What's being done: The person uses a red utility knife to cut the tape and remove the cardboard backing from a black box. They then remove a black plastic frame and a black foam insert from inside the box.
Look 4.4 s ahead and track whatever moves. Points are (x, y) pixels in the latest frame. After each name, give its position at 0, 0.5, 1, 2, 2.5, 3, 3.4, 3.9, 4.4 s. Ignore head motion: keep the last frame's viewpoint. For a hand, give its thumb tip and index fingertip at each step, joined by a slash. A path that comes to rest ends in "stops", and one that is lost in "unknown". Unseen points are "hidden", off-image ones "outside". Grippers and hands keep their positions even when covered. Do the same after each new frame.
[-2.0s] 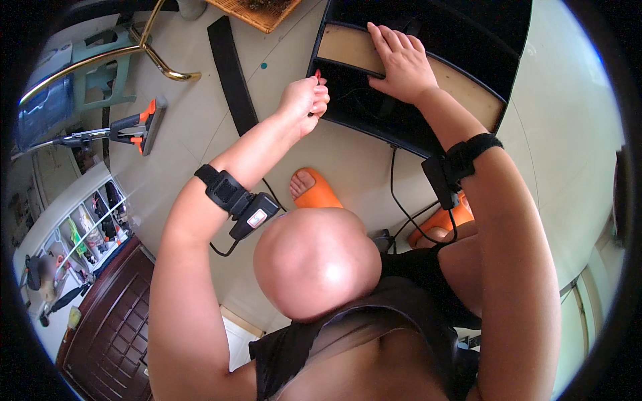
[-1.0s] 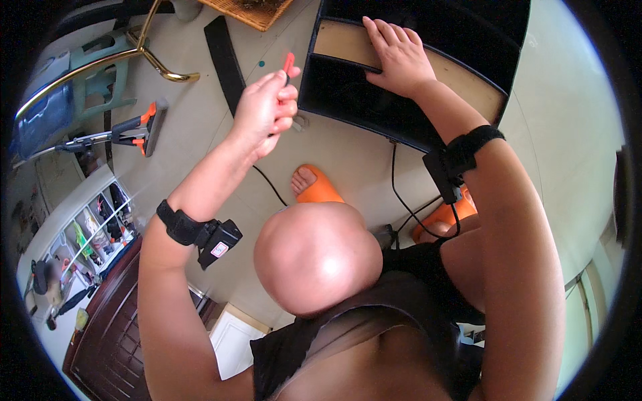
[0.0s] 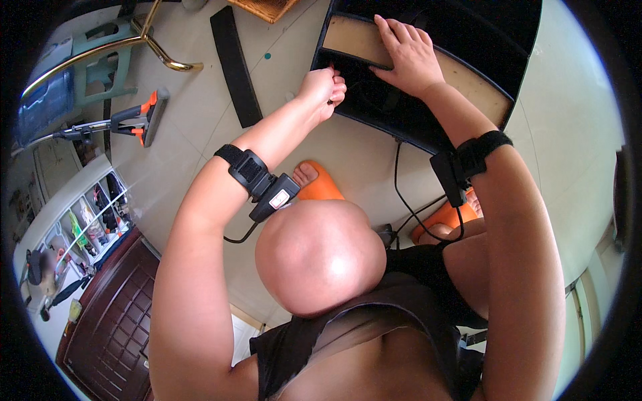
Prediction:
red utility knife: (332, 76) (317, 71) (287, 57) (319, 52) (319, 46) (294, 39) (428, 30) (479, 80) hidden
black box with hinged lid: (428, 47) (428, 47) (428, 47) (420, 40) (418, 35) (425, 44) (426, 46) (442, 55) (446, 51)
left hand: (335, 70)/(338, 73) (318, 68)/(327, 71) (300, 66)/(296, 63) (333, 63)/(318, 61) (331, 59)/(316, 56) (320, 50)/(300, 40) (412, 27)/(421, 18) (472, 65)/(473, 68) (477, 80)/(473, 77)

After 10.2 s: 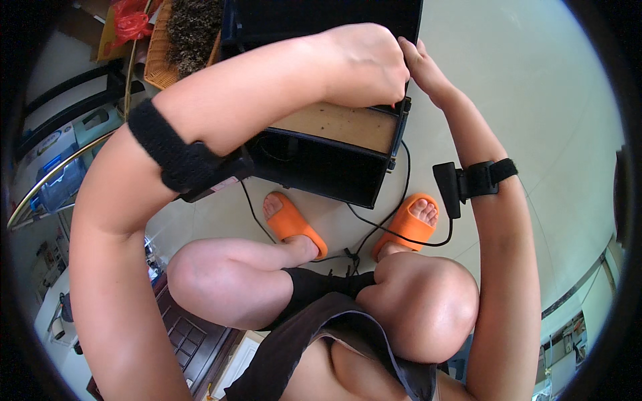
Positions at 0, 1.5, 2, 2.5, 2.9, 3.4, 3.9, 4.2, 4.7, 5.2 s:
red utility knife: hidden (364, 130) (367, 165) (354, 169) (368, 158) (219, 122) (267, 116) (292, 99) (294, 108) (290, 102)
small black knife end cap: hidden hidden hidden (324, 191) (324, 191) (324, 191) (324, 191) (324, 191) (303, 210) (263, 133)
left hand: (371, 79)/(369, 79) (340, 137)/(340, 123) (358, 170)/(355, 181) (360, 165)/(362, 173) (366, 163)/(364, 173) (215, 110)/(244, 113) (257, 178)/(283, 189) (322, 210)/(336, 202) (304, 214)/(307, 209) (252, 139)/(263, 133)
right hand: (402, 38)/(402, 37) (405, 35)/(404, 36) (409, 38)/(412, 36) (423, 35)/(421, 35) (448, 38)/(431, 45) (372, 59)/(369, 37) (252, 106)/(266, 115) (280, 87)/(294, 98) (285, 94)/(294, 108) (285, 85)/(288, 99)

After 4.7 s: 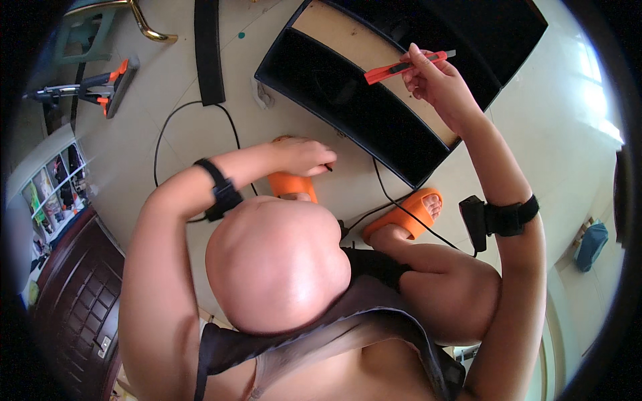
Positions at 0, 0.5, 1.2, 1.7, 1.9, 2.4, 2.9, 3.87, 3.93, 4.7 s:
red utility knife: (408, 66) (418, 61) (413, 49) (412, 52) (410, 55) (409, 54) (411, 42) (398, 144) (404, 143) (399, 141)
small black knife end cap: (328, 166) (361, 69) (362, 53) (359, 60) (360, 65) (360, 66) (367, 51) hidden hidden hidden
left hand: (326, 171)/(328, 166) (352, 69)/(358, 70) (351, 55)/(359, 56) (352, 60)/(356, 61) (354, 65)/(356, 66) (356, 64)/(358, 65) (357, 52)/(375, 38) (393, 151)/(386, 158) (396, 148)/(388, 157) (397, 149)/(396, 152)
right hand: (414, 49)/(402, 65) (430, 45)/(413, 56) (430, 36)/(412, 44) (426, 38)/(407, 45) (425, 40)/(405, 48) (423, 39)/(404, 47) (435, 25)/(410, 32) (469, 70)/(501, 75) (466, 69)/(494, 72) (465, 73)/(479, 71)

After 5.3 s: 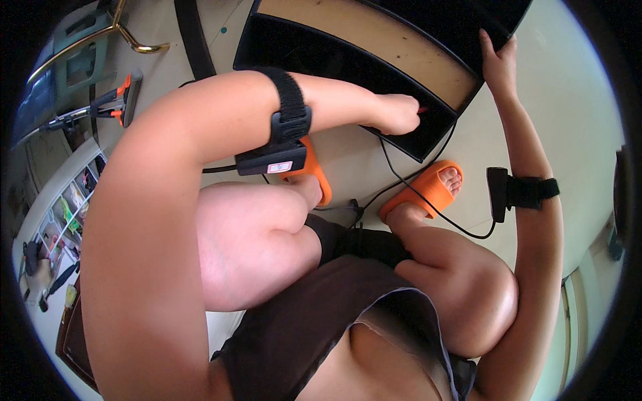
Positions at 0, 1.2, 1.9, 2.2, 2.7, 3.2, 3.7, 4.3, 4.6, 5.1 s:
red utility knife: (420, 110) hidden (432, 113) (434, 116) (442, 115) (419, 113) (427, 114) (437, 115) (435, 122) (421, 112)
left hand: (409, 121)/(403, 123) (426, 116)/(424, 127) (429, 118)/(426, 130) (430, 122)/(427, 134) (434, 125)/(436, 129) (414, 122)/(410, 131) (426, 113)/(420, 124) (433, 119)/(427, 133) (431, 127)/(431, 138) (419, 117)/(411, 128)
right hand: (481, 28)/(496, 26) (484, 28)/(499, 29) (494, 30)/(500, 26) (498, 31)/(500, 26) (501, 33)/(500, 23) (501, 33)/(501, 23) (502, 33)/(501, 23) (503, 33)/(503, 24) (503, 34)/(506, 26) (505, 33)/(509, 24)

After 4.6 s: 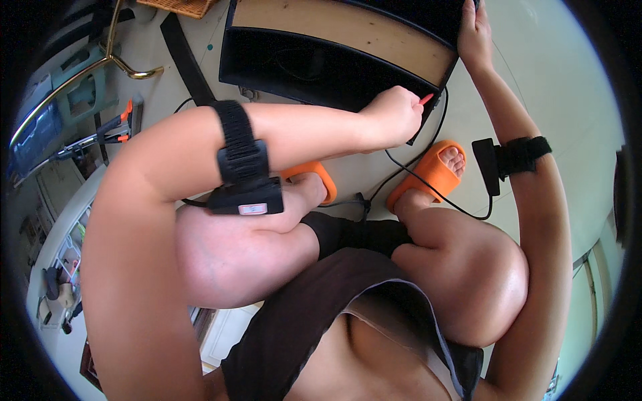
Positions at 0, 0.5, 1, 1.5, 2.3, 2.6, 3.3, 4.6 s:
red utility knife: (423, 100) (409, 95) (415, 96) (422, 97) (429, 90) (406, 97) (421, 97) (342, 124)
left hand: (420, 106)/(422, 118) (407, 100)/(403, 112) (415, 96)/(411, 108) (419, 102)/(413, 113) (427, 101)/(436, 94) (404, 104)/(400, 112) (420, 103)/(419, 114) (321, 129)/(339, 114)
right hand: (472, 2)/outside (473, 1)/outside (474, 3)/outside (474, 2)/outside (474, 1)/outside (475, 1)/outside outside (436, 85)/(452, 27)

